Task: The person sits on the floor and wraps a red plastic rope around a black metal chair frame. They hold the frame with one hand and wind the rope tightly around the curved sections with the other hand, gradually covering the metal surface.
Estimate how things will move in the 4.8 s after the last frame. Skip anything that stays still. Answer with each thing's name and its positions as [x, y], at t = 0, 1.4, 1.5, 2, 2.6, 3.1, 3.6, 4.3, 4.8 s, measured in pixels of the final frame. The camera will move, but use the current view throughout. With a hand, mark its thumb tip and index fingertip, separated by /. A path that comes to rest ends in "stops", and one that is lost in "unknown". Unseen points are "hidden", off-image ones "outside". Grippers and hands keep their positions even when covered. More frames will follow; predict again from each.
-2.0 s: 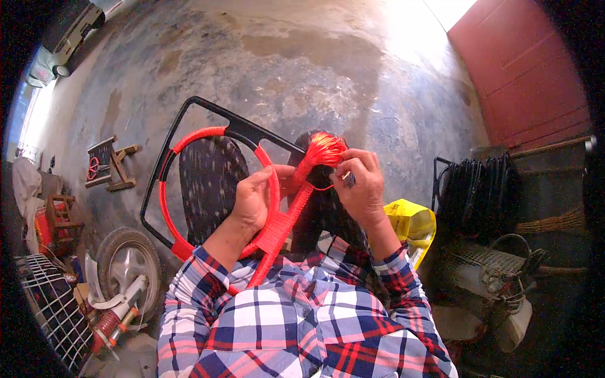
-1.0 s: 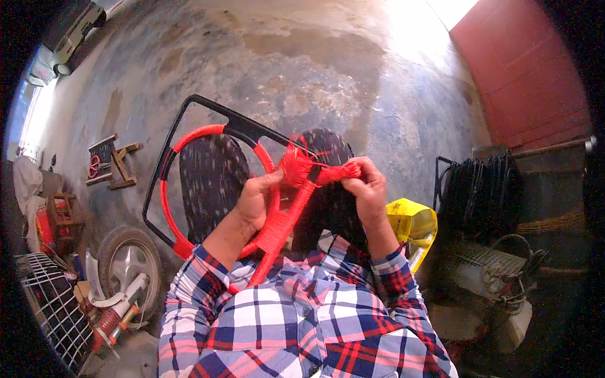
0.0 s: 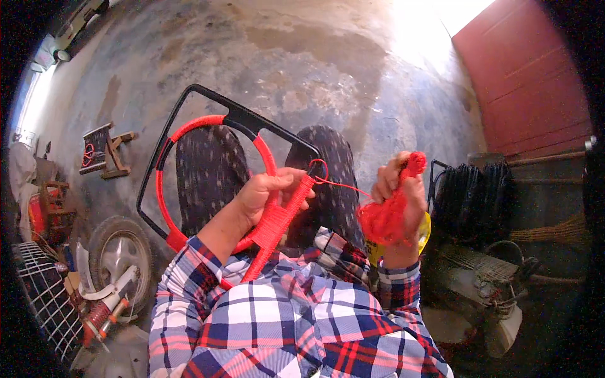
bundle of red plastic rope: [391, 208] [356, 217] [356, 217] [399, 214] [454, 203] [333, 216] [331, 205] [302, 168] [338, 186]
left hand: [290, 176]/[306, 174] [292, 174]/[307, 171] [291, 174]/[306, 171] [287, 167]/[303, 170] [290, 169]/[308, 171] [285, 163]/[307, 168] [283, 163]/[303, 169] [261, 153]/[284, 147] [277, 164]/[296, 168]
right hand: [407, 176]/[396, 161] [350, 203]/[353, 192] [352, 203]/[355, 191] [410, 181]/[410, 178] [477, 203]/[476, 195] [329, 218]/[332, 177] [333, 182]/[353, 136] [301, 169]/[300, 151] [341, 188]/[353, 181]

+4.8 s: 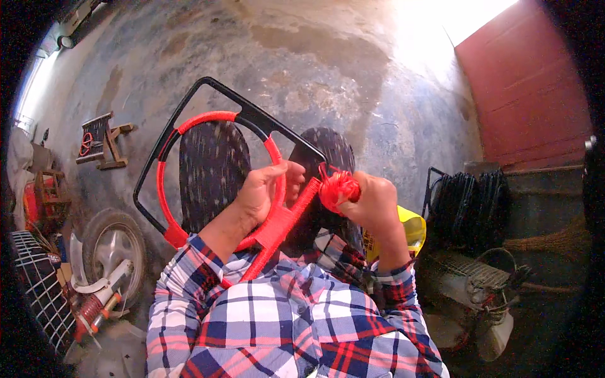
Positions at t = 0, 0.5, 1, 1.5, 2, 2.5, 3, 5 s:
bundle of red plastic rope: [338, 189] [400, 205] [358, 212] [358, 207] [341, 197] [336, 204] [338, 206] [315, 146]
left hand: [279, 165]/[298, 170] [290, 170]/[317, 177] [285, 170]/[315, 172] [281, 173]/[311, 170] [286, 171]/[314, 171] [289, 166]/[311, 174] [281, 156]/[310, 172] [277, 158]/[305, 158]
right hand: [342, 192]/[354, 185] [420, 181]/[413, 183] [339, 205]/[346, 206] [351, 187]/[347, 190] [359, 164]/[354, 178] [339, 168]/[342, 180] [347, 173]/[347, 182] [326, 186]/[332, 168]

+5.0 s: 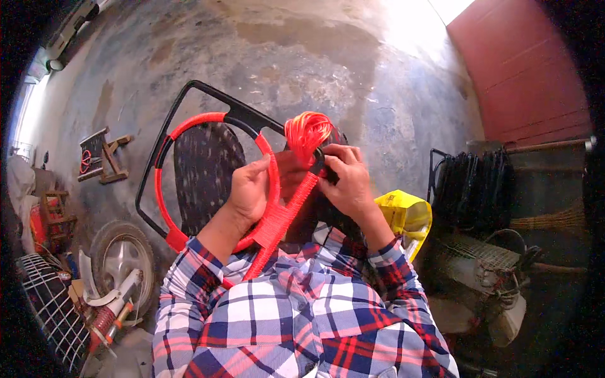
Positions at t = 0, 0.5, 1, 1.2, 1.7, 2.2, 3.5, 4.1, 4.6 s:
bundle of red plastic rope: [306, 137] [368, 182] [351, 194] [351, 194] [351, 204] [437, 206] [418, 195] [319, 198] [314, 174]
left hand: [267, 154]/[297, 151] [282, 164]/[303, 164] [294, 177]/[309, 169] [295, 179]/[308, 165] [297, 179]/[308, 166] [286, 167]/[301, 164] [279, 165]/[300, 164] stops
right hand: [322, 178]/[326, 158] [414, 178]/[403, 172] [333, 184]/[336, 173] [332, 182]/[337, 173] [342, 182]/[345, 169] [467, 178]/[463, 179] [437, 186]/[443, 175] [324, 203]/[326, 156] [311, 175]/[331, 129]

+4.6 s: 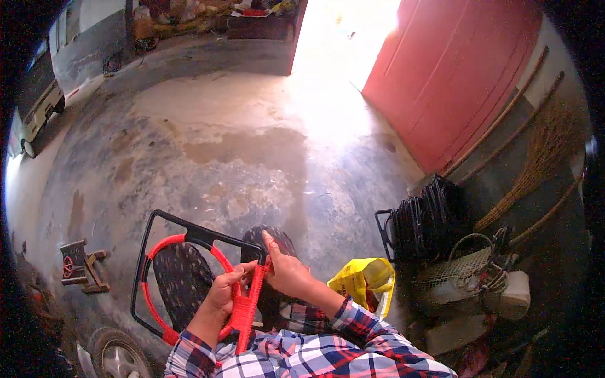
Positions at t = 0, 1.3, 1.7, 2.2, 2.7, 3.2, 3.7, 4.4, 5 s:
bundle of red plastic rope: [268, 268] [246, 268] [260, 258] [312, 266] [314, 274] [304, 281] [309, 281] [302, 280] [300, 278]
left hand: [240, 267]/[256, 263] [225, 262]/[237, 254] [224, 262]/[236, 255] [228, 264]/[245, 262] [238, 267]/[259, 264] [239, 271]/[257, 258] [239, 269]/[254, 262] [225, 266]/[253, 261] [228, 270]/[247, 257]
right hand: [266, 270]/[271, 232] [251, 273]/[248, 253] [257, 261]/[259, 248] [324, 246]/[323, 246] [302, 257]/[299, 254] [288, 280]/[293, 281] [295, 279]/[299, 279] [290, 281]/[296, 284] [289, 282]/[293, 282]

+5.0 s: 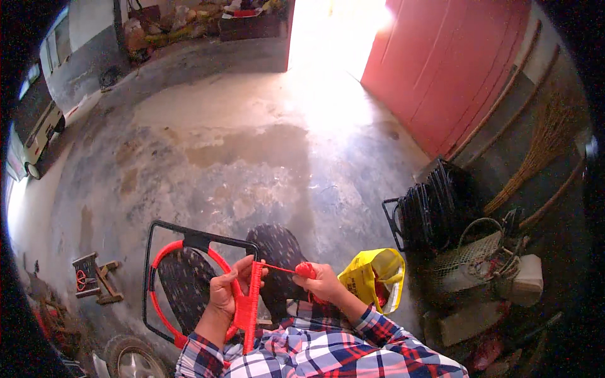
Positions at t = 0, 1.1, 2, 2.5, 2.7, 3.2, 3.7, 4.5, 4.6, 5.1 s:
black metal chair frame partly wrapped in red: [222, 263] [223, 263] [229, 264] [229, 264] [227, 266] [234, 269] [231, 265] stops
bundle of red plastic rope: [306, 274] [351, 275] [289, 242] [259, 247] [256, 244] [239, 248] [246, 252] [318, 268] [302, 274] [306, 272]
left hand: [233, 271]/[251, 256] [234, 268]/[252, 255] [224, 265]/[232, 251] [228, 265]/[240, 254] [230, 266]/[243, 255] [233, 265]/[250, 259] [235, 264]/[254, 258] [248, 272]/[263, 261] [250, 274]/[264, 261] [254, 274]/[261, 258]
right hand: [295, 278]/[299, 278] [362, 247]/[356, 253] [257, 266]/[250, 256] [258, 249]/[257, 232] [279, 247]/[282, 243] [280, 266]/[283, 253] [280, 265]/[283, 257] [311, 245]/[309, 240] [281, 265]/[284, 258] [290, 265]/[292, 255]

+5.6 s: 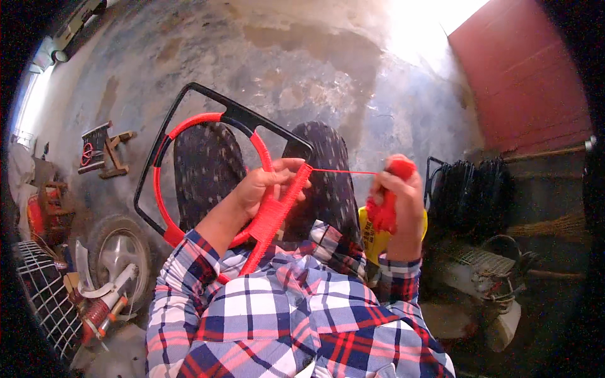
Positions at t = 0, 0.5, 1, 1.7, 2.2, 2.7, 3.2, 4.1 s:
bundle of red plastic rope: [388, 198] [455, 209] [321, 200] [319, 188] [280, 160] [312, 152] [344, 184] [344, 204]
left hand: [288, 171]/[303, 161] [282, 164]/[298, 161] [269, 159]/[295, 156] [282, 167]/[290, 156] [266, 155]/[277, 137] [266, 159]/[279, 145] [279, 164]/[293, 163] [278, 176]/[299, 161]
right hand: [382, 175]/[388, 168] [480, 197]/[476, 199] [316, 211]/[307, 181] [323, 162]/[339, 122] [292, 168]/[288, 142] [327, 139]/[331, 129] [353, 179]/[359, 167] [332, 191]/[333, 189]

